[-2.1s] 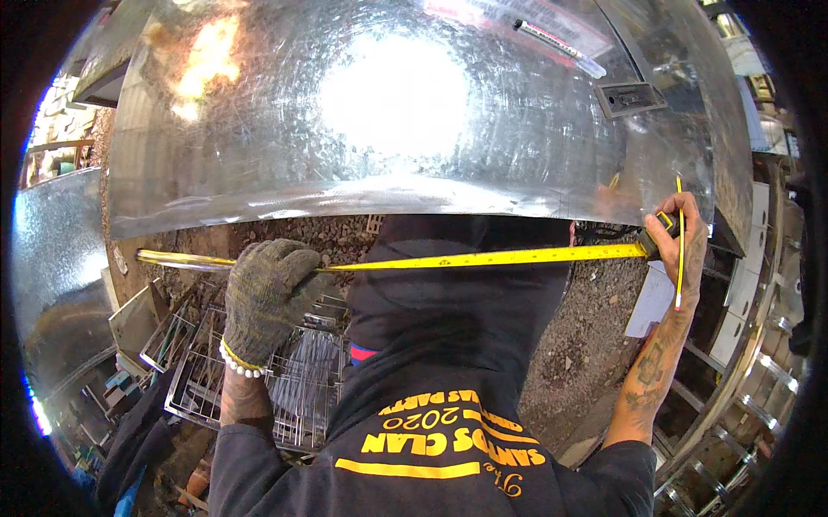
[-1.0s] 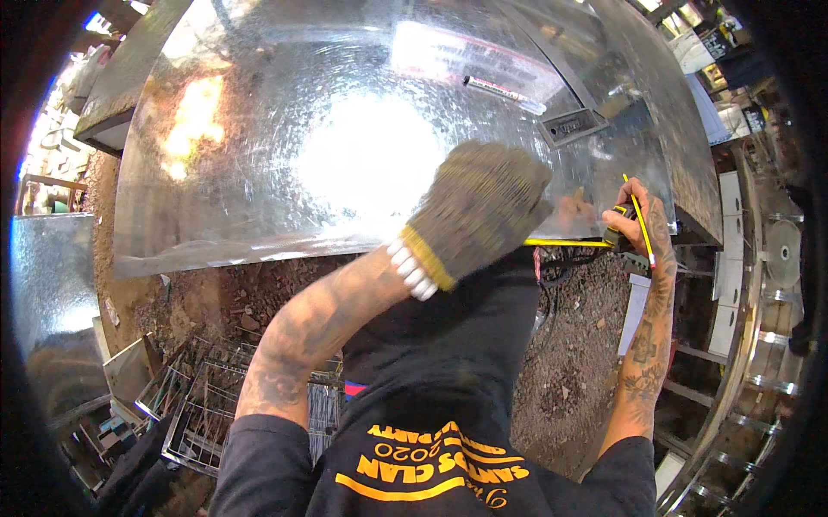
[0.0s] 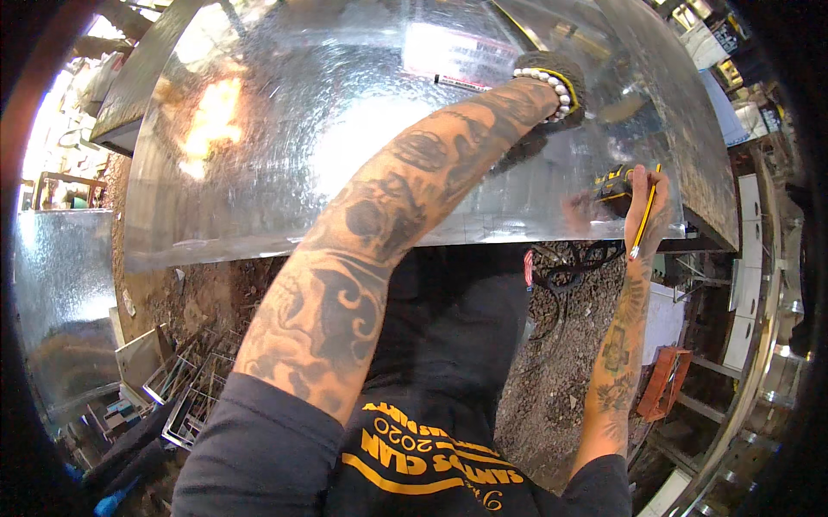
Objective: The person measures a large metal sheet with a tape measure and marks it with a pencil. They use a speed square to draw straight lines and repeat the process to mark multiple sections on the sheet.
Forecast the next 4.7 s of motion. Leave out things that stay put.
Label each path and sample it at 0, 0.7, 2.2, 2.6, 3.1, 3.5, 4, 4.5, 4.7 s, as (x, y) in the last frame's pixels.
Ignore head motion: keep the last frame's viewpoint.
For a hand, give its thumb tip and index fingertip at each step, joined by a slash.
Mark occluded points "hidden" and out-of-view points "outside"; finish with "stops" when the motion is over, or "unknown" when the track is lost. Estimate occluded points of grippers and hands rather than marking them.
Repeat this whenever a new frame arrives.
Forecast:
yellow pencil: (646, 212) (453, 353) (443, 330) stops
metal try square with dark handle: (528, 41) (379, 252) (386, 242) stops
left hand: (566, 112)/(550, 96) (336, 324)/(329, 264) (352, 292)/(372, 244) (349, 298)/(374, 239) stops
right hand: (639, 170)/(640, 175) (431, 318)/(425, 306) (396, 290)/(391, 276) (397, 285)/(391, 271) stops

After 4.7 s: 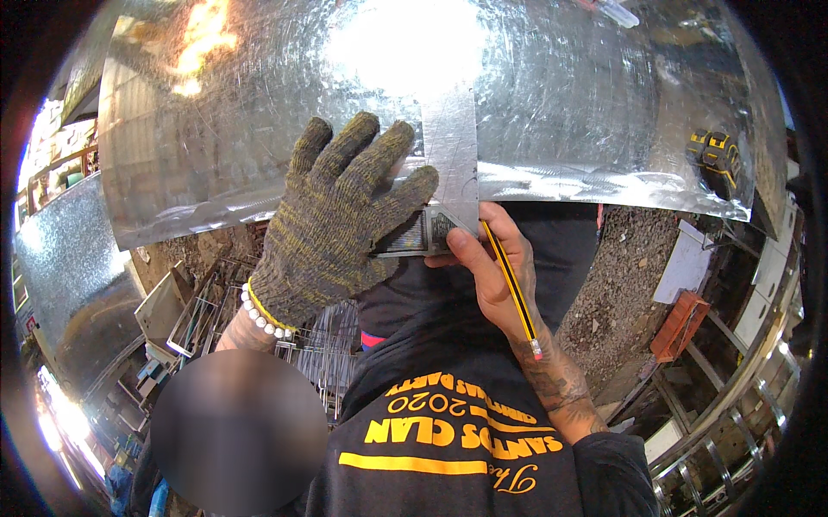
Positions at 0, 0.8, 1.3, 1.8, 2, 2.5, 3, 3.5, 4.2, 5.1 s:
yellow pencil: (511, 290) (512, 290) (513, 289) (514, 289) (514, 288) (514, 289) (521, 291) (601, 226) (585, 277) (578, 157)
right hand: (450, 233)/(443, 210) (451, 232)/(441, 210) (455, 230)/(442, 214) (453, 229)/(442, 212) (454, 229)/(442, 210) (455, 228)/(443, 209) (461, 235)/(451, 217) (559, 180)/(563, 173) (543, 233)/(549, 233) (533, 126)/(532, 130)

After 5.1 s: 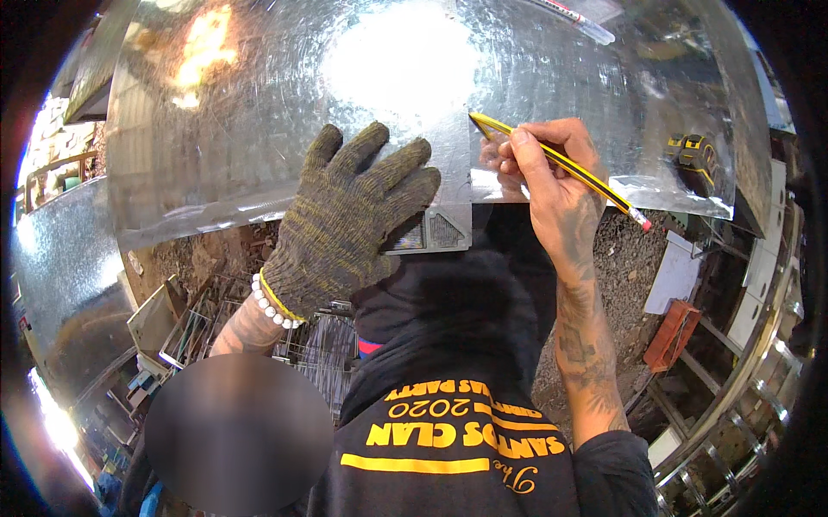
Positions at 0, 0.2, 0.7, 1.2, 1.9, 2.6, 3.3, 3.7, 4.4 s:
yellow pencil: (560, 163) (551, 225) (554, 168) (561, 155) (522, 265) (590, 225) (557, 271) (548, 172) (521, 283)
left hand: (401, 228)/(428, 176) (403, 231)/(429, 177) (401, 225)/(428, 177) (400, 226)/(427, 175) (390, 233)/(423, 177) (403, 223)/(426, 175) (408, 225)/(427, 177) (406, 221)/(426, 173) (386, 257)/(418, 191)
right hand: (519, 137)/(518, 141) (516, 199)/(520, 202) (513, 142)/(516, 154) (521, 124)/(523, 140) (491, 224)/(466, 217) (565, 187)/(563, 179) (515, 229)/(524, 229) (513, 140)/(519, 151) (488, 254)/(482, 244)

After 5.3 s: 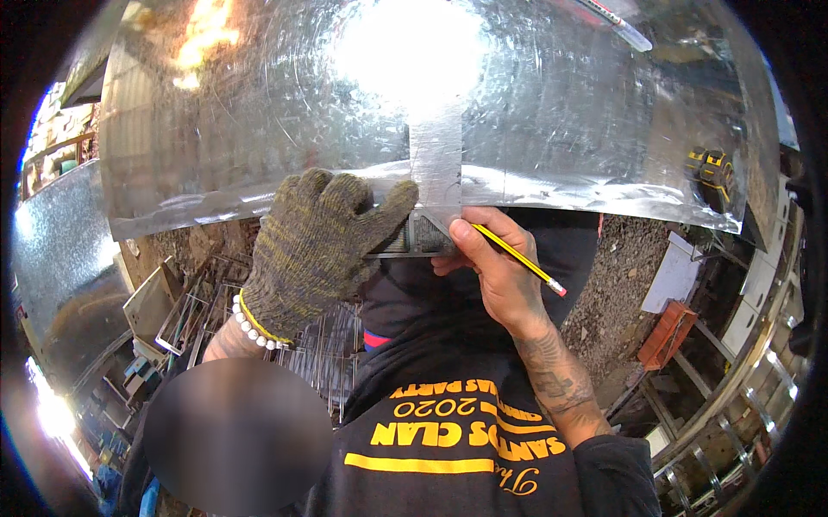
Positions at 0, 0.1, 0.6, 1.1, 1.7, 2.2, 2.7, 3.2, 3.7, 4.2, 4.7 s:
yellow pencil: (517, 257) (518, 258) (524, 260) (528, 262) (530, 261) (570, 288) (555, 303) (550, 241) (523, 303) (508, 259) (506, 256)
left hand: (369, 248)/(405, 193) (371, 249)/(408, 191) (376, 254)/(418, 192) (378, 247)/(421, 194) (379, 245)/(424, 194) (386, 248)/(420, 193) (386, 242)/(426, 188) (387, 242)/(423, 184) (370, 250)/(405, 186) (367, 255)/(390, 195) (362, 256)/(395, 195)
right hand: (454, 227)/(442, 220) (455, 228)/(443, 220) (460, 234)/(451, 224) (465, 233)/(452, 223) (467, 232)/(454, 221) (539, 263)/(545, 250) (513, 274)/(526, 271) (515, 219)/(527, 223) (495, 281)/(498, 277) (452, 228)/(433, 222) (441, 231)/(432, 222)

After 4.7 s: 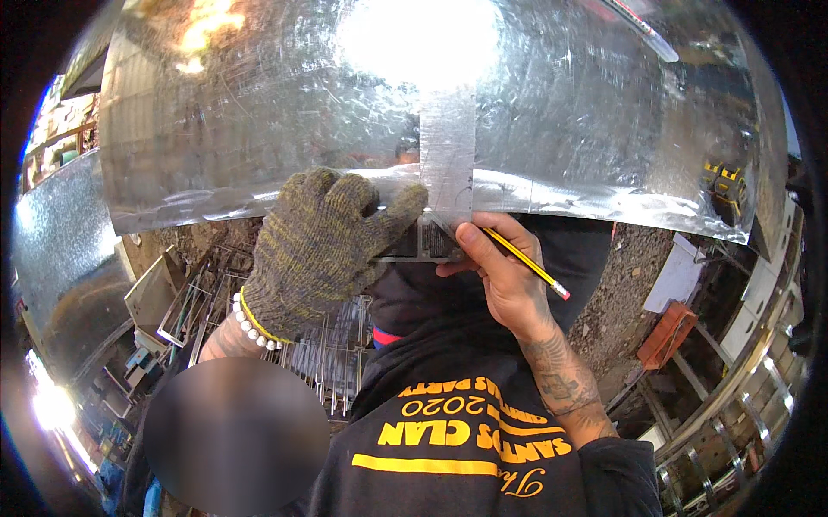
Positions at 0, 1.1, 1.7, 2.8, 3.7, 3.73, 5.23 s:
yellow pencil: (524, 260) (527, 259) (527, 258) (576, 295) (505, 274) (501, 275) (501, 254)
metal try square with dark handle: (448, 195) (449, 194) (451, 194) (448, 189) (438, 196) (433, 197) (426, 191)
left hand: (379, 257)/(416, 195) (384, 260)/(415, 195) (381, 255)/(416, 195) (388, 242)/(413, 193) (371, 253)/(402, 198) (368, 257)/(398, 199) (363, 255)/(392, 192)
right hand: (460, 232)/(450, 222) (462, 230)/(451, 222) (465, 229)/(452, 221) (549, 263)/(556, 264) (457, 233)/(441, 226) (445, 235)/(432, 228) (440, 225)/(430, 217)

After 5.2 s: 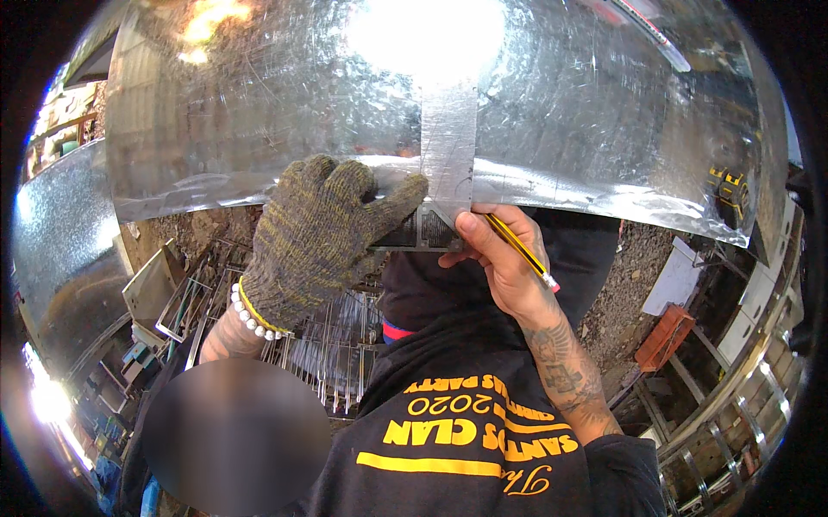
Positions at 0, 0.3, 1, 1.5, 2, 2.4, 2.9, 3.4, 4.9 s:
yellow pencil: (520, 249) (520, 249) (541, 287) (549, 256) (561, 200) (560, 297) (499, 296) (722, 213) (750, 163)
metal try square with dark handle: (448, 185) (448, 184) (449, 182) (446, 181) (447, 179) (440, 183) (507, 204) (671, 170) (728, 99)
left hand: (382, 247)/(415, 184) (379, 246)/(417, 183) (380, 243)/(420, 179) (385, 234)/(416, 181) (387, 237)/(415, 181) (370, 243)/(386, 186) (436, 333)/(438, 269) (521, 428)/(546, 340) (278, 166)/(301, 165)
right hand: (461, 219)/(449, 211) (462, 219)/(447, 211) (499, 273)/(491, 256) (523, 231)/(534, 234) (534, 163)/(540, 171) (529, 281)/(526, 263) (472, 336)/(489, 317) (656, 222)/(707, 203) (730, 141)/(734, 144)

